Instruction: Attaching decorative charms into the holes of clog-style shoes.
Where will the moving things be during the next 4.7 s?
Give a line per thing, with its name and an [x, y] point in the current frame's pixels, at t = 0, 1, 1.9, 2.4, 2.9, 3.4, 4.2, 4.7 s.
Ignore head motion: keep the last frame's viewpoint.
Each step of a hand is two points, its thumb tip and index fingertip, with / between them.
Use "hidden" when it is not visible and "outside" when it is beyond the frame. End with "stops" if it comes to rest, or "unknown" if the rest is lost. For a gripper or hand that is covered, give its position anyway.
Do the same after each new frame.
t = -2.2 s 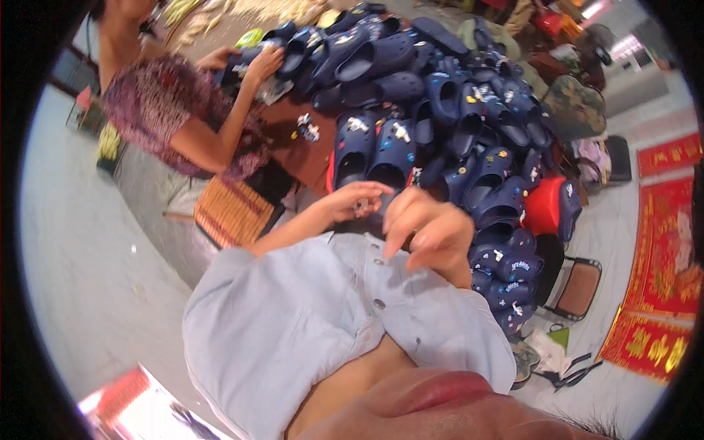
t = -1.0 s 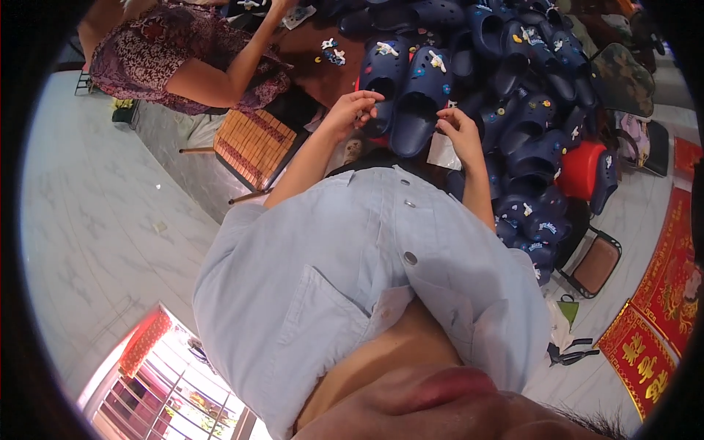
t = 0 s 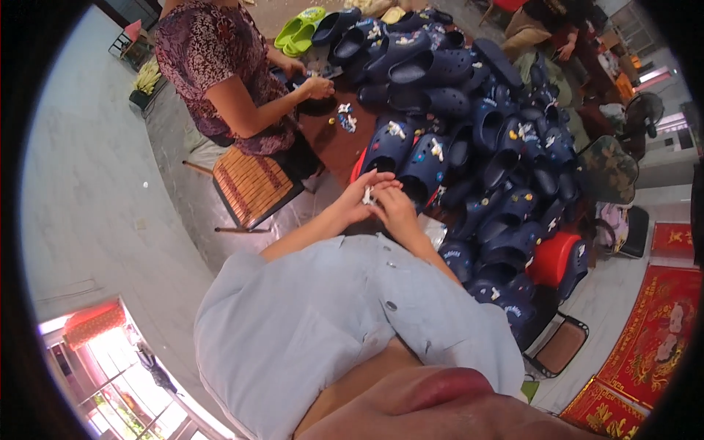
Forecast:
bunch of white and blue shoe charms: [368, 196] [391, 195] [384, 203] [392, 201] [400, 201] [390, 193] [396, 205] [395, 198]
left hand: [375, 172]/[392, 178] [388, 188]/[401, 192] [384, 197]/[386, 204] [394, 200]/[392, 207] [399, 199]/[398, 206] [388, 190]/[389, 196] [397, 203]/[393, 210] [396, 196]/[396, 200]
right hand: [373, 209]/[377, 195] [401, 202]/[399, 193] [395, 212]/[393, 206] [398, 214]/[399, 206] [405, 209]/[409, 201] [398, 207]/[401, 198] [397, 213]/[404, 203] [455, 215]/[458, 212]

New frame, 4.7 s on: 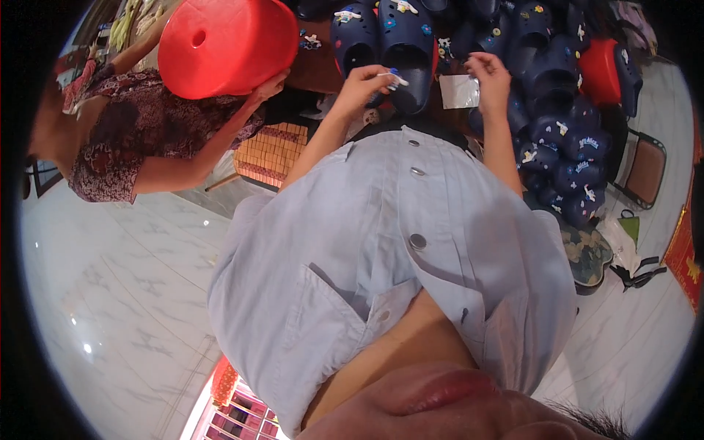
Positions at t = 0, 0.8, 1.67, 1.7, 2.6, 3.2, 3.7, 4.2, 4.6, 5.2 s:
bunch of white and blue shoe charms: [394, 80] [345, 116] [385, 119] [385, 118] [421, 70] [422, 68] [396, 84] [393, 83] [365, 91] [348, 136]
left hand: [392, 78]/[397, 82] [343, 105]/[351, 99] [381, 103]/[384, 100] [384, 100]/[387, 97] [427, 52]/[421, 58] [426, 51]/[418, 56] [395, 65]/[409, 69] [388, 62]/[408, 65] [366, 78]/[373, 75] [347, 122]/[351, 120]
right hand: [470, 62]/[471, 57] [465, 81]/[469, 79] [449, 64]/[452, 63] [447, 61]/[448, 61] [428, 48]/[424, 41] [432, 54]/[422, 41] [463, 67]/[459, 58] [406, 100]/[404, 87] [479, 75]/[479, 72] [466, 59]/[467, 67]

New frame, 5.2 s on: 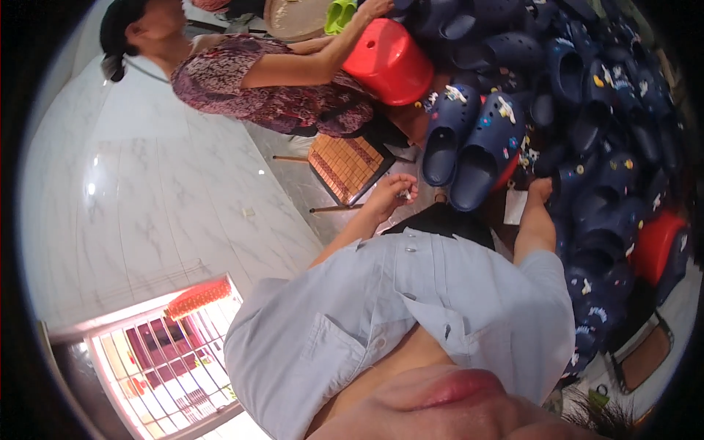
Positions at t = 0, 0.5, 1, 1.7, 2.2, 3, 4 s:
bunch of white and blue shoe charms: [405, 195] [422, 183] [449, 141] hidden hidden hidden hidden
small dark shoe charm: hidden hidden [540, 183] [468, 104] [464, 106] [467, 110] [473, 109]
left hand: [410, 183]/[415, 183] [425, 173]/[432, 169] [467, 146]/[461, 129] [474, 130]/[474, 134] [473, 130]/[474, 131] [476, 132]/[475, 133] [448, 162]/[455, 160]
right hand: [546, 176]/[544, 184] [535, 182]/[540, 183] [544, 176]/[547, 173] [471, 106]/[479, 103] [475, 114]/[471, 104] [483, 114]/[473, 107] [521, 184]/[519, 176]

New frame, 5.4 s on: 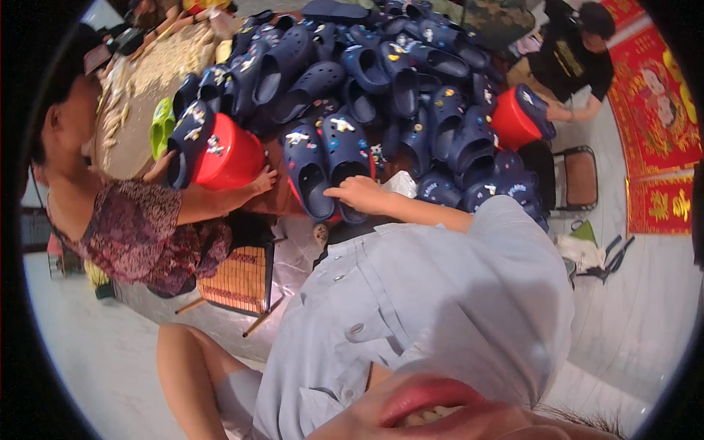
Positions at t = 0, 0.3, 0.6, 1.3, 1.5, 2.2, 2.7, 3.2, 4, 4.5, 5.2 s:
navy clog with white and red charms: [308, 168] [308, 168] [308, 168] [313, 168] [317, 156] [420, 175] [455, 118] [462, 91] hidden hidden hidden
navy clog with white and blue flower charms: [349, 159] [349, 159] [349, 159] [352, 147] [359, 140] [459, 176] [487, 123] [486, 98] hidden hidden hidden
navy clog with small colorful charms: hidden hidden hidden hidden hidden hidden hidden hidden [525, 236] [525, 236] [508, 225]
left hand: [207, 258]/[223, 243] [204, 340]/[217, 325] [218, 393]/[230, 380] [258, 294]/[267, 281] [264, 235]/[271, 222] [342, 160]/[343, 156] [340, 165]/[338, 161] [339, 165]/[337, 158] [331, 163]/[331, 158] stops
right hand: [344, 202]/[331, 199] [336, 205]/[318, 190] [329, 199]/[316, 181] [329, 176]/[333, 171] [333, 162]/[340, 160] [429, 188]/[434, 194] [467, 123]/[472, 126] [465, 99]/[471, 97] [408, 230]/[406, 226] [420, 234]/[419, 228] [517, 195]/[527, 193]

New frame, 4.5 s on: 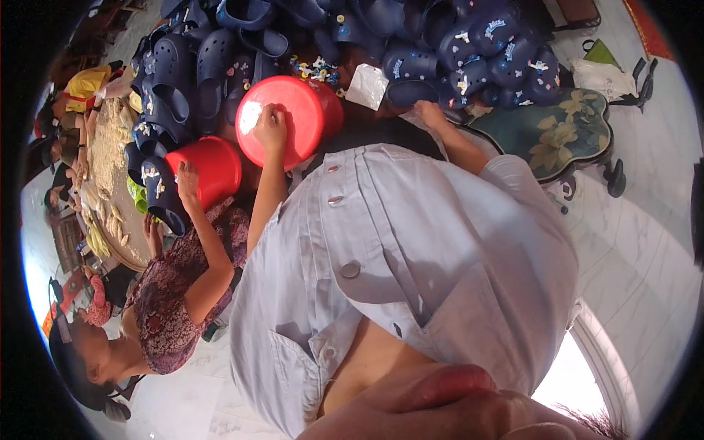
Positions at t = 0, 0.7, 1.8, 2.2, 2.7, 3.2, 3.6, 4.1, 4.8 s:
navy clog with small colorful charms: [495, 33] [490, 28] [275, 123] [278, 116] [279, 110] [270, 132] [262, 130] stops
navy clog with small colorful charms: [535, 75] [509, 65] [282, 73] [291, 75] [291, 78] [290, 101] [291, 102] [295, 101] [300, 99]
blue lettering shoe charm: hidden hidden [280, 53] [286, 49] [285, 49] [284, 70] [290, 65] [288, 61] [292, 58]
blue lettering shoe charm: [495, 26] [491, 26] [251, 100] [251, 92] [254, 85] [256, 102] [247, 107] stops
left hand: [278, 111]/[275, 108] [277, 112]/[274, 109] [267, 141]/[278, 140] [263, 128]/[276, 134] [291, 125]/[252, 122] [277, 150]/[244, 137] [286, 122]/[274, 112] [280, 98]/[278, 97] [285, 96]/[283, 96]
right hand: [418, 113]/[415, 108] [503, 31]/[514, 24] [293, 78]/[286, 91] [313, 63]/[313, 77] [308, 66]/[310, 85] [295, 104]/[293, 114] [288, 62]/[309, 57] [293, 65]/[294, 55] [275, 63]/[286, 43]

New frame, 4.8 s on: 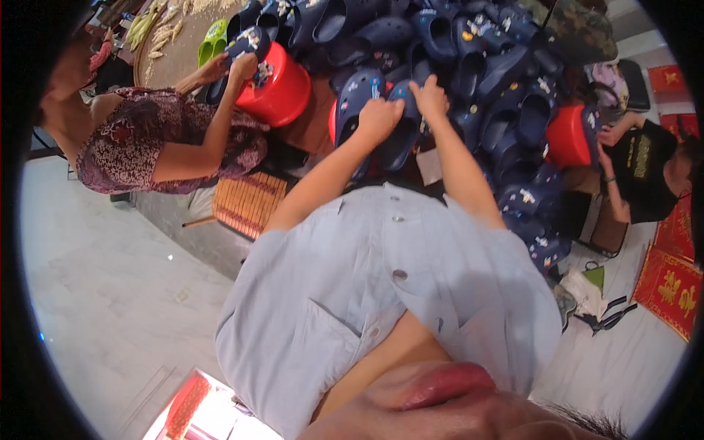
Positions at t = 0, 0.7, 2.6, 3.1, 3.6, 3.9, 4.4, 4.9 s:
blue lettering shoe charm: [375, 88] [375, 88] [374, 93] [378, 86] [376, 88] [378, 78] [385, 78] [392, 79]
left hand: [396, 113]/[395, 111] [398, 113]/[395, 112] [391, 146]/[365, 132] [387, 137]/[372, 128] stops
right hand: [412, 86]/[431, 83] [432, 86]/[427, 83] [382, 109]/[396, 93] [392, 107]/[390, 99] [381, 83]/[384, 91] [378, 87]/[385, 78] [375, 68]/[386, 73] [387, 67]/[387, 72]

